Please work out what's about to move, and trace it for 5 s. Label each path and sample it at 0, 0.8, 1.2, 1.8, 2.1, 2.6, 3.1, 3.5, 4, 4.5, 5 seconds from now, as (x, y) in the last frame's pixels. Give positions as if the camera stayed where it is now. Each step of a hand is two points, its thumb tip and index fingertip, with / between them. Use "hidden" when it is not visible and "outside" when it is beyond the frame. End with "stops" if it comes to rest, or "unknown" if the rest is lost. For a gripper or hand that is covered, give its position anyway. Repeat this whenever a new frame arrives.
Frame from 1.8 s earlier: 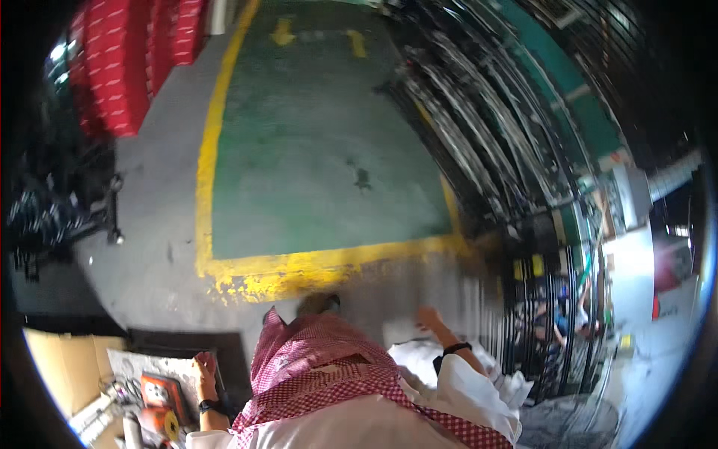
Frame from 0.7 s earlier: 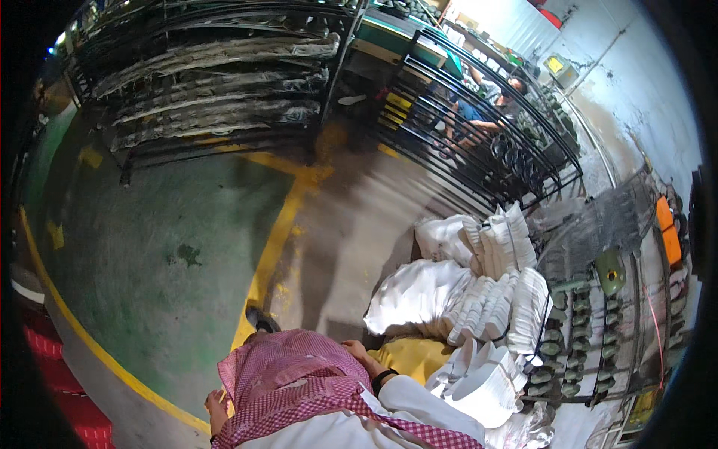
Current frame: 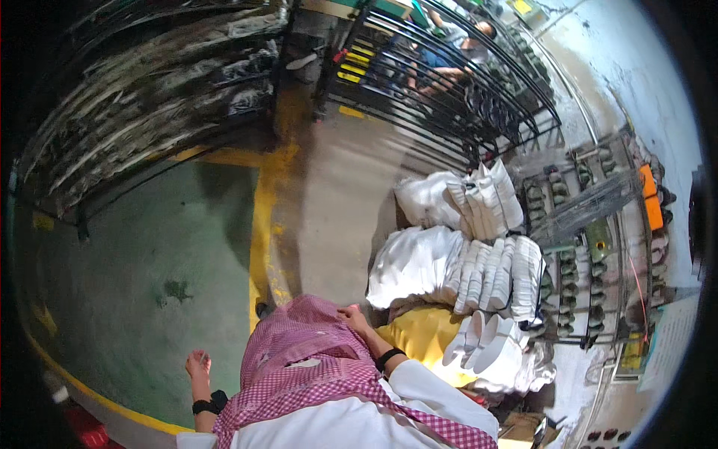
left hand: (192, 352)/(197, 351) (271, 216)/(272, 220) (294, 174)/(295, 181) (335, 96)/(336, 101) (353, 102)/(354, 107) (373, 92)/(372, 98) (383, 90)/(382, 95) (426, 102)/(425, 106) (484, 116)/(485, 114) (490, 114)/(490, 107) (498, 117)/(494, 116)
right hand: (339, 314)/(338, 310) (389, 271)/(387, 271) (400, 235)/(397, 236) (415, 192)/(412, 195) (425, 187)/(421, 191) (445, 165)/(441, 169) (467, 153)/(466, 159) (501, 137)/(506, 142) (505, 130)/(512, 127) (504, 123)/(511, 121) (502, 125)/(504, 125)

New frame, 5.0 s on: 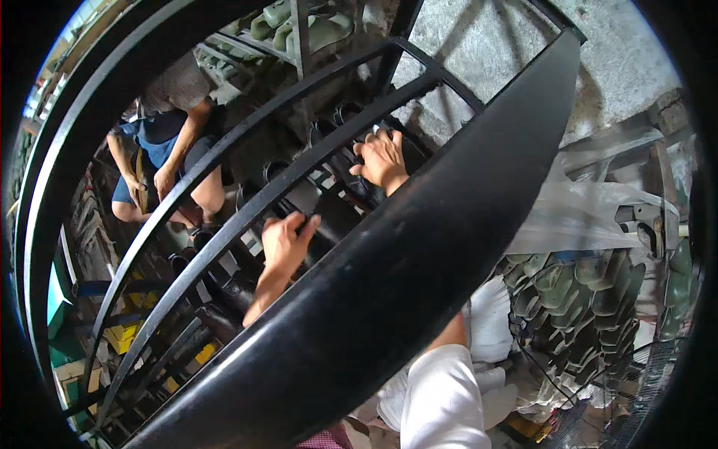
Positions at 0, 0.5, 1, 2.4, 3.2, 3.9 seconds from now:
black leather slip-on shoe: (370, 126) (454, 262) outside outside outside outside
black leather slip-on shoe: (344, 164) (421, 311) outside outside outside outside
black leather slip-on shoe: (309, 202) (374, 385) outside outside outside outside
black leather slip-on shoe: (260, 219) (324, 412) outside outside outside outside
left hand: (318, 223)/(306, 223) (336, 395)/(329, 387) outside outside outside outside
right hand: (355, 169)/(360, 152) (414, 280)/(431, 271) outside outside outside outside

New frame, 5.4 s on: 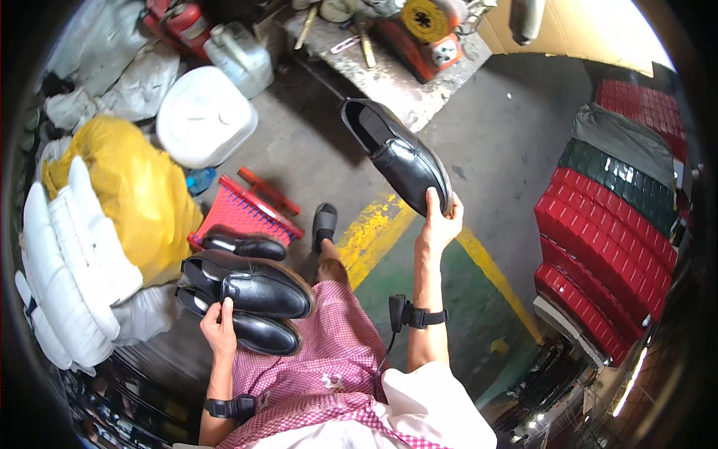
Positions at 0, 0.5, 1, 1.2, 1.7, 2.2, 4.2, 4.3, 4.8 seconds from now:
black leather slip-on shoe: (397, 155) (511, 88) (522, 65) (523, 60) (496, 76) (503, 59) (285, 243) (289, 242) (272, 202)
black leather slip-on shoe: (250, 285) (280, 266) (311, 247) (314, 251) (316, 251) (309, 246) (253, 272) (253, 273) (257, 291)
black leather slip-on shoe: (249, 327) (278, 309) (308, 289) (312, 293) (314, 294) (310, 290) (230, 301) (230, 301) (248, 325)
right hand: (431, 191)/(448, 190) (515, 113)/(528, 123) (526, 84)/(541, 95) (526, 79)/(541, 91) (503, 114)/(491, 111) (508, 88)/(494, 80) (350, 250)/(342, 251) (351, 250)/(342, 252) (329, 213)/(321, 218)

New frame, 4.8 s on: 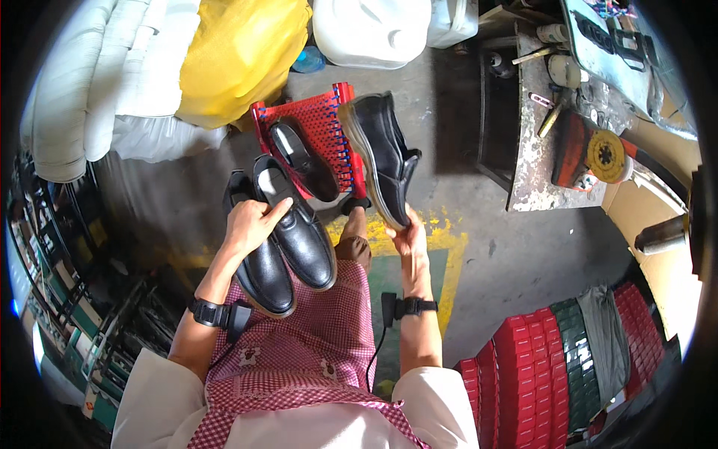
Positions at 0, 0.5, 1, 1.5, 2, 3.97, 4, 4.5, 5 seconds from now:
black leather slip-on shoe: (379, 155) (324, 135) (320, 141) stops
black leather slip-on shoe: (303, 158) (303, 158) (303, 158) (303, 158) (303, 158) (302, 167) (301, 165) (285, 178) (356, 201)
black leather slip-on shoe: (296, 223) (280, 202) (292, 199) (293, 196) (289, 193) (258, 208) (257, 208) (236, 219) (259, 211)
black leather slip-on shoe: (259, 249) (251, 230) (269, 229) (281, 234) (263, 220) (247, 246) (245, 246) (223, 254) (243, 253)
knife with a pale yellowish handle: (552, 117) (552, 117) (552, 117) (566, 116) (313, 114) (546, 120) stops
left hand: (289, 205)/(267, 225) (274, 191)/(257, 213) (276, 188)/(260, 209) (277, 196)/(267, 213) (283, 194)/(271, 212) (235, 206)/(230, 228) (233, 205)/(228, 228) (211, 213)/(205, 237) (235, 203)/(225, 226)
right hand: (408, 205)/(397, 202) (363, 166)/(347, 175) (498, 141)/(520, 152) (556, 124)/(556, 132) (353, 152)/(352, 134) (322, 198)/(333, 192) (320, 194)/(331, 188) (303, 220)/(318, 217) (387, 259)/(408, 234)

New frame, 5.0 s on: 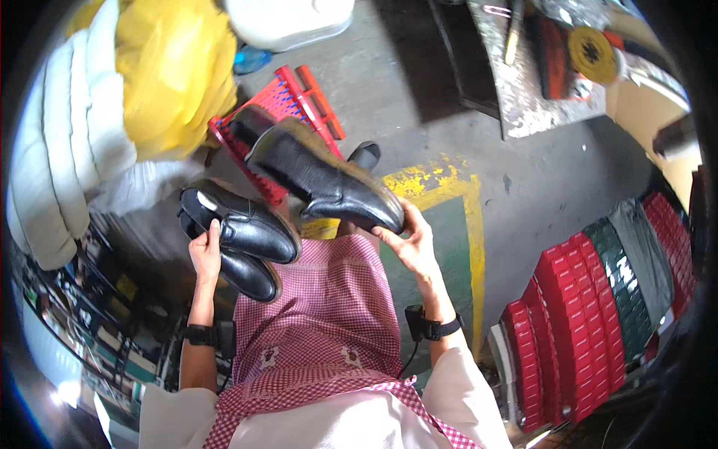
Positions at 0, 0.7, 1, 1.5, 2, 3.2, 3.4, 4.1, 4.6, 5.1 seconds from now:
black leather slip-on shoe: (325, 180) (582, 167) (622, 164) (632, 156) (612, 151) (529, 153) (448, 154) (281, 178) stops
black leather slip-on shoe: (241, 221) (285, 226) (289, 226) (293, 223) (292, 216) (282, 230) (284, 222) (234, 233) (283, 180) (550, 152)
black leather slip-on shoe: (239, 266) (265, 272) (267, 273) (268, 271) (267, 266) (264, 278) (266, 267) (234, 274) (274, 244) (325, 232)
left hand: (215, 222)/(214, 246) (258, 222)/(244, 247) (262, 221)/(247, 247) (265, 216)/(249, 242) (264, 214)/(248, 240) (256, 226)/(241, 246) (258, 215)/(246, 239) (206, 234)/(209, 259) (244, 196)/(249, 222) (306, 180)/(310, 203)
right hand: (376, 230)/(393, 197) (581, 205)/(590, 212) (618, 192)/(626, 203) (631, 184)/(635, 197) (612, 200)/(610, 194) (540, 220)/(540, 198) (490, 226)/(492, 193) (308, 193)/(327, 186) (339, 237)/(351, 182) (544, 202)/(568, 203)

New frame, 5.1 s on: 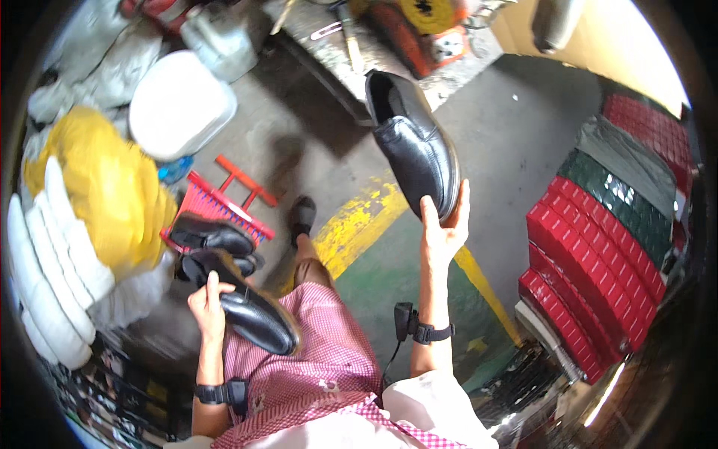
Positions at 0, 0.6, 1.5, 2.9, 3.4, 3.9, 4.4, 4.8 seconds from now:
black leather slip-on shoe: (414, 145) (518, 84) (512, 76) (375, 162) (241, 208) (220, 223) (235, 217) (259, 237)
black leather slip-on shoe: (243, 305) (258, 295) (252, 289) (244, 288) (247, 286) (260, 277) (380, 199) (486, 121)
left hand: (212, 274)/(228, 287) (228, 263)/(241, 281) (223, 256)/(239, 276) (213, 257)/(227, 272) (247, 265)/(220, 232) (232, 245)/(236, 245) (218, 235)/(224, 235) (234, 243)/(239, 245)
right hand: (427, 199)/(465, 181) (519, 117)/(550, 125) (523, 113)/(525, 119) (417, 224)/(415, 190) (312, 257)/(324, 204) (292, 294)/(302, 260) (396, 237)/(423, 216) (486, 154)/(517, 157)

